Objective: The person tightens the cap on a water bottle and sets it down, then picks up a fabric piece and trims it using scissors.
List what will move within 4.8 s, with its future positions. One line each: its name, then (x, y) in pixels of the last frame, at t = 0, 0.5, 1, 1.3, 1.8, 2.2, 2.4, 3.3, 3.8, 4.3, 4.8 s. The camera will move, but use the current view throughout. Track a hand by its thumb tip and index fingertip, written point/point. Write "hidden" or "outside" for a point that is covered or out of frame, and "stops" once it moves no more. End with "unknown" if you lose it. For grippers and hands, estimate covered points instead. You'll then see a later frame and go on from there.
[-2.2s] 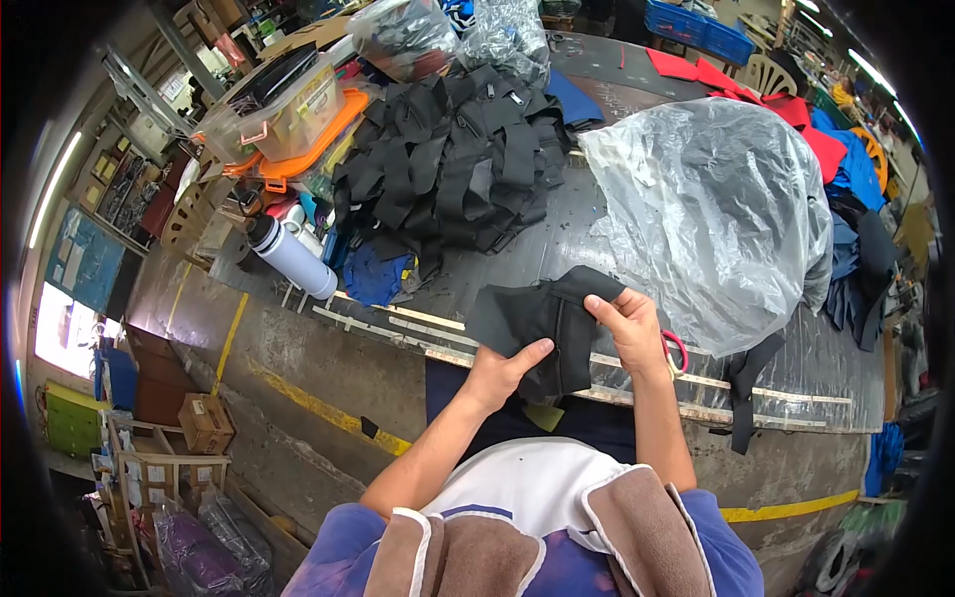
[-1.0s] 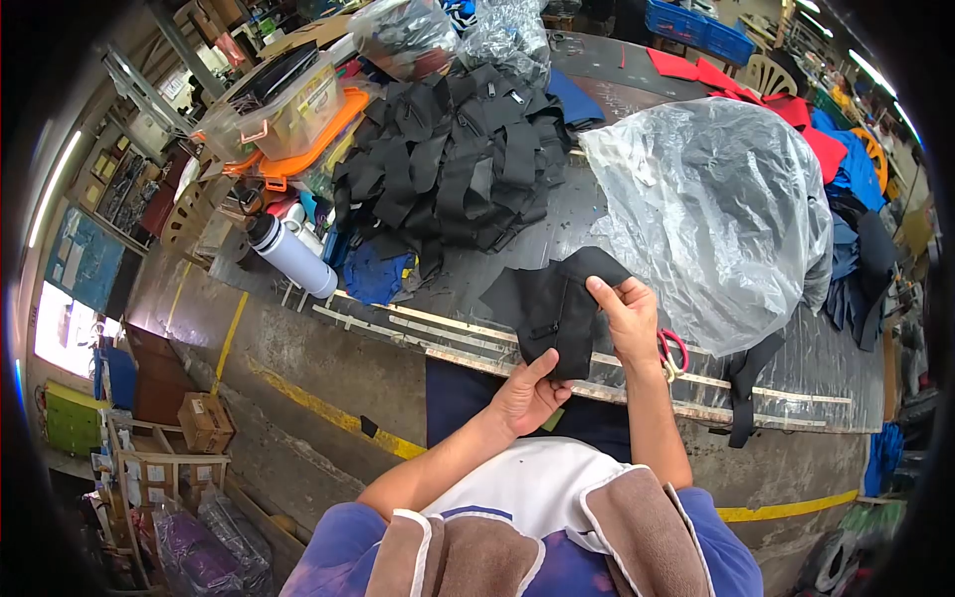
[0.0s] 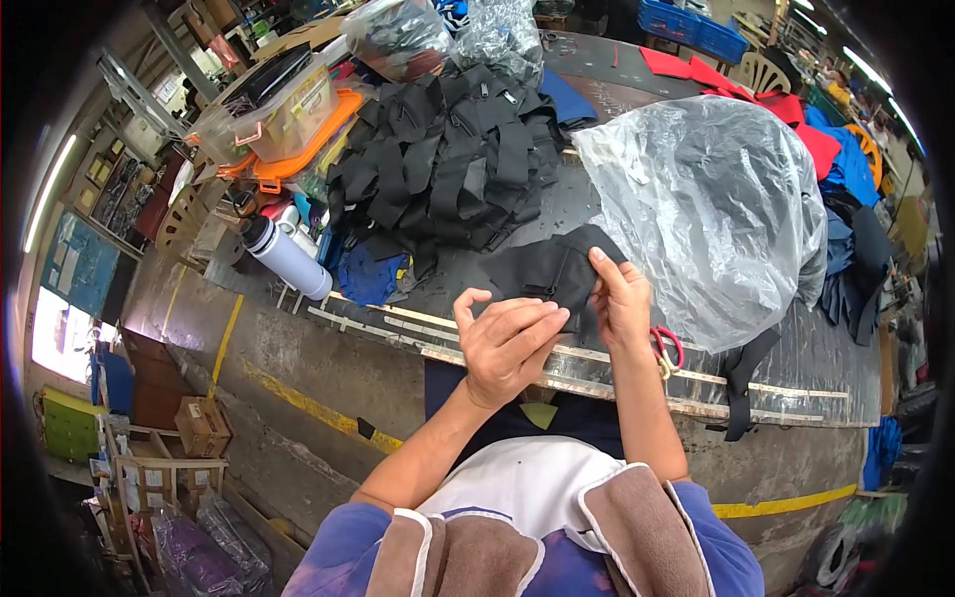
black zippered fabric piece: (552, 273) (544, 284) (524, 326) (521, 339) (520, 344) (522, 360) (524, 360) stops
pink-handled scissors: (666, 345) (666, 345) (666, 345) (666, 345) (666, 345) (641, 330) (641, 330) (634, 327) (583, 336) (585, 334) (640, 321)
left hand: (557, 330)/(562, 317) (541, 317)/(545, 306) (524, 307)/(525, 296) (525, 304)/(526, 293) (526, 305)/(527, 300) (525, 302)/(525, 303) (529, 301)/(529, 303) (534, 302)/(535, 303) stops
right hand: (598, 246)/(601, 269) (567, 280)/(565, 299) (572, 333)/(570, 330) (547, 354)/(553, 348) (534, 366)/(548, 361) (636, 347)/(649, 339) (639, 349)/(653, 337) (615, 346)/(638, 316) (574, 378)/(603, 336) (575, 373)/(609, 341) (634, 331)/(658, 327)

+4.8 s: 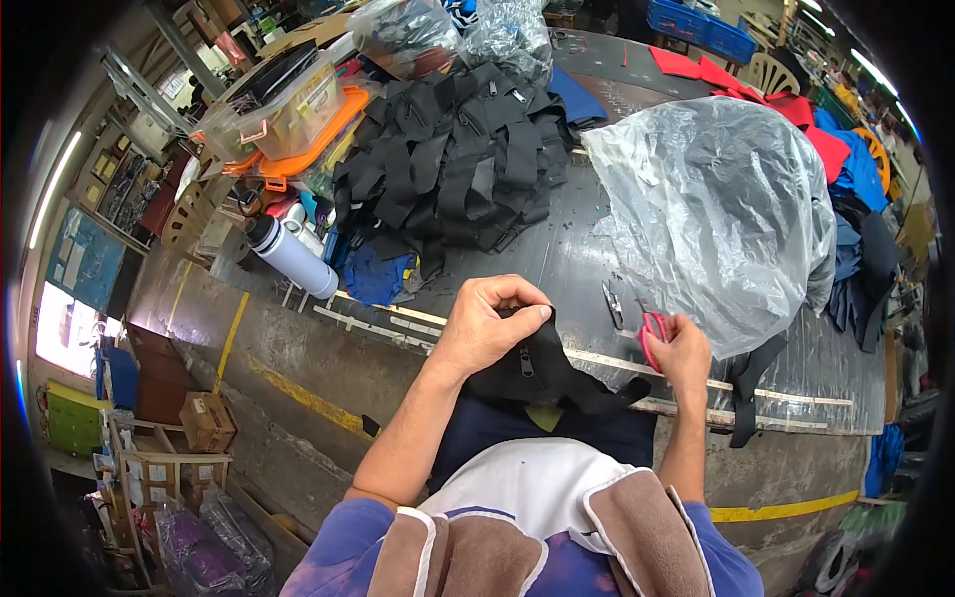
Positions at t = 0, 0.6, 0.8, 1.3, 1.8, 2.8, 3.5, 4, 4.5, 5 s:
black zippered fabric piece: (537, 369) (601, 358) (575, 337) (576, 293) (578, 310) (574, 313) (572, 316) (572, 337) (586, 357) (658, 158)
pink-handled scissors: (649, 328) (675, 317) stops
left hand: (546, 312)/(545, 312) (581, 344)/(588, 331) (579, 346)/(590, 316) (571, 327)/(522, 247) (571, 316)/(553, 256) (535, 317)/(530, 248) (530, 299)/(535, 248) (570, 317)/(574, 276) (546, 291)/(556, 280) (537, 322)/(523, 285)
right hand: (642, 336)/(666, 333) (622, 331)/(618, 352) (599, 328)/(586, 343) (612, 309)/(598, 297) (629, 297)/(628, 271) (606, 311)/(605, 304) (605, 317)/(608, 311) (586, 352)/(598, 309) (611, 349)/(615, 329) (704, 166)/(712, 155)

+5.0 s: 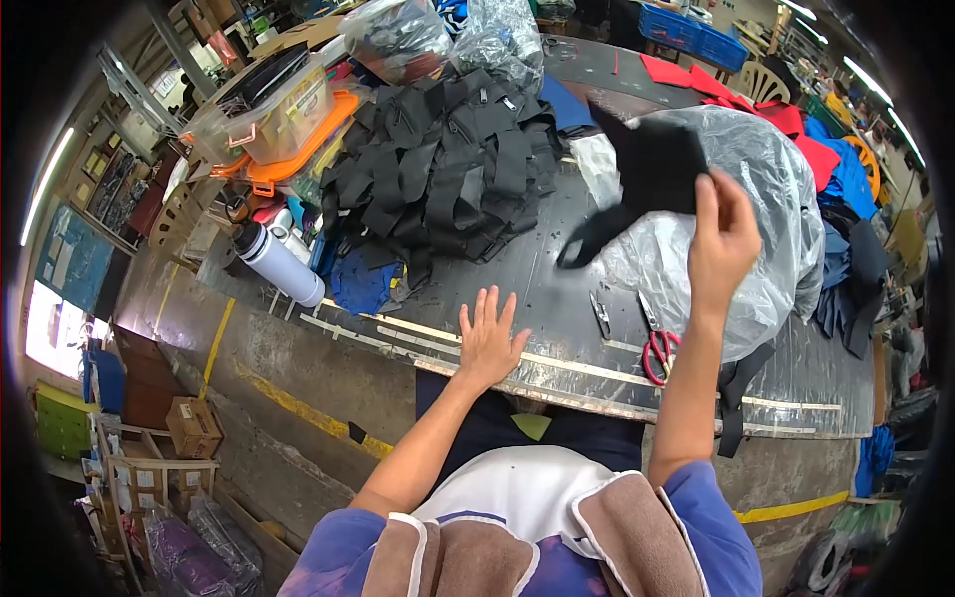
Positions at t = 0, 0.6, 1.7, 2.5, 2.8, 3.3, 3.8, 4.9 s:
black zippered fabric piece: (651, 172) (438, 114) hidden hidden hidden hidden hidden hidden
black zippered fabric piece: hidden hidden hidden (566, 288) (579, 303) (562, 354) (552, 342) (565, 385)
left hand: (525, 332)/(510, 295) (526, 330)/(512, 293) (527, 329)/(513, 290) (513, 307)/(519, 274) (518, 314)/(526, 275) (523, 342)/(519, 306) (523, 332)/(524, 294) (529, 336)/(553, 309)
right hand: (697, 180)/(704, 169) (501, 190)/(502, 177) (708, 227)/(713, 214) (641, 344)/(627, 307) (594, 382)/(606, 382) (613, 376)/(634, 389) (608, 389)/(622, 368) (582, 325)/(564, 337)

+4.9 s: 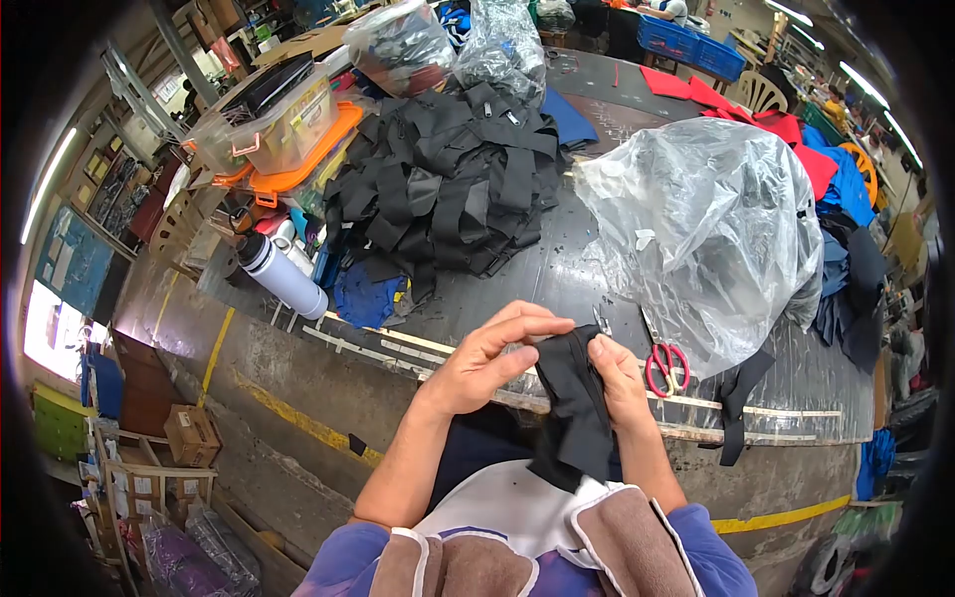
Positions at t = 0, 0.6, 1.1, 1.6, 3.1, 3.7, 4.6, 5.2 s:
black zippered fabric piece: (573, 400) (565, 391) (552, 354) (546, 350) (531, 343) stops
small metal thread snips: (603, 321) (603, 321) (603, 321) (603, 321) (603, 321) (603, 321) (613, 323) (580, 348)
left hand: (538, 353)/(561, 325) (531, 324)/(528, 333) (520, 305)/(512, 305) (505, 295)/(502, 297) (522, 341)/(537, 325) (545, 351)/(544, 343) (542, 336)/(536, 337) (542, 336)/(537, 338)
right hand: (589, 340)/(571, 353) (606, 333)/(539, 348) (575, 360)/(571, 333) (586, 355)/(581, 356) (554, 344)/(555, 346) (551, 348)/(554, 346) (618, 337)/(630, 325) (592, 348)/(596, 341)

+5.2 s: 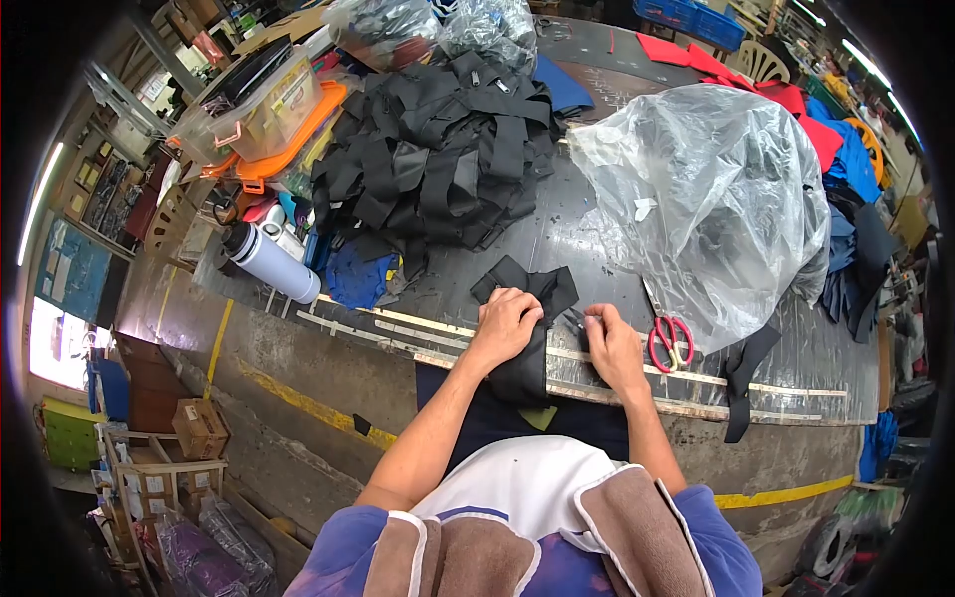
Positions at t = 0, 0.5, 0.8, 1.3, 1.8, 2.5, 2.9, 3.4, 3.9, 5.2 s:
small metal thread snips: (579, 322) (565, 331) (566, 333) (566, 334) (586, 324) (565, 331) (578, 321) (581, 322) (574, 335) (567, 338)
right hand: (591, 323)/(595, 315) (556, 337)/(570, 324) (557, 339)/(570, 332) (557, 340)/(570, 331) (576, 327)/(589, 321) (557, 336)/(563, 329) (575, 328)/(585, 318) (570, 329)/(583, 314) (562, 338)/(575, 328) (555, 340)/(567, 336)

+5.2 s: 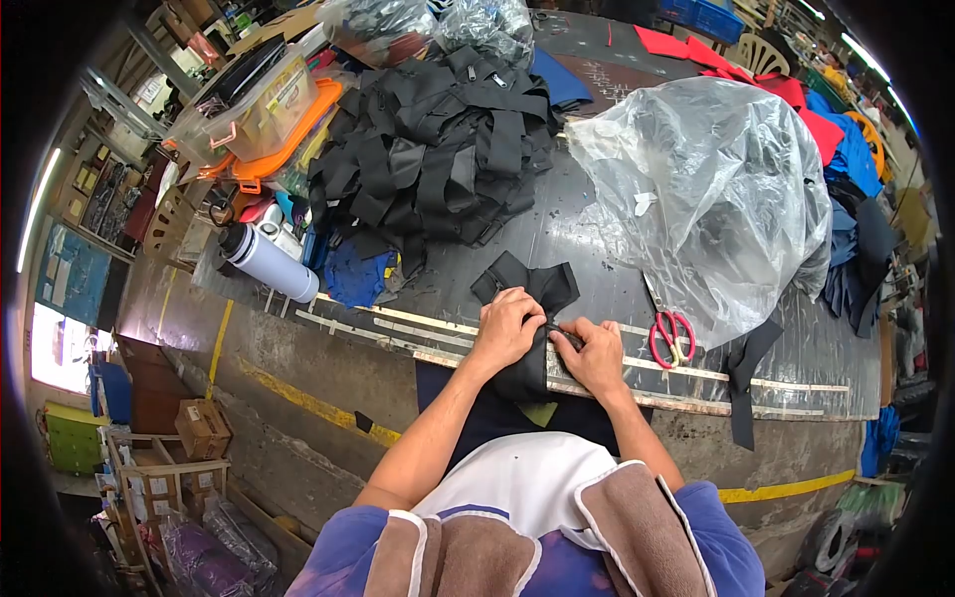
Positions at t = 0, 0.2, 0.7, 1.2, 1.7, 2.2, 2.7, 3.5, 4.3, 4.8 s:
small metal thread snips: (567, 334) (567, 334) (565, 334) (567, 334) (639, 316) (641, 311) (641, 311) (654, 296) (574, 323) (576, 332)
left hand: (541, 318)/(536, 317) (541, 318)/(537, 317) (541, 317)/(537, 317) (539, 312)/(535, 313) (446, 284)/(456, 292) (526, 360)/(529, 333) (529, 357)/(528, 328) (536, 330)/(532, 318) (529, 326)/(527, 319) (542, 327)/(536, 326)
right hand: (555, 337)/(567, 332) (554, 335)/(566, 333) (553, 334)/(566, 334) (553, 335)/(566, 332) (629, 316)/(640, 308) (575, 324)/(577, 311) (573, 329)/(571, 330) (649, 298)/(658, 290) (575, 323)/(583, 312) (570, 335)/(583, 321)

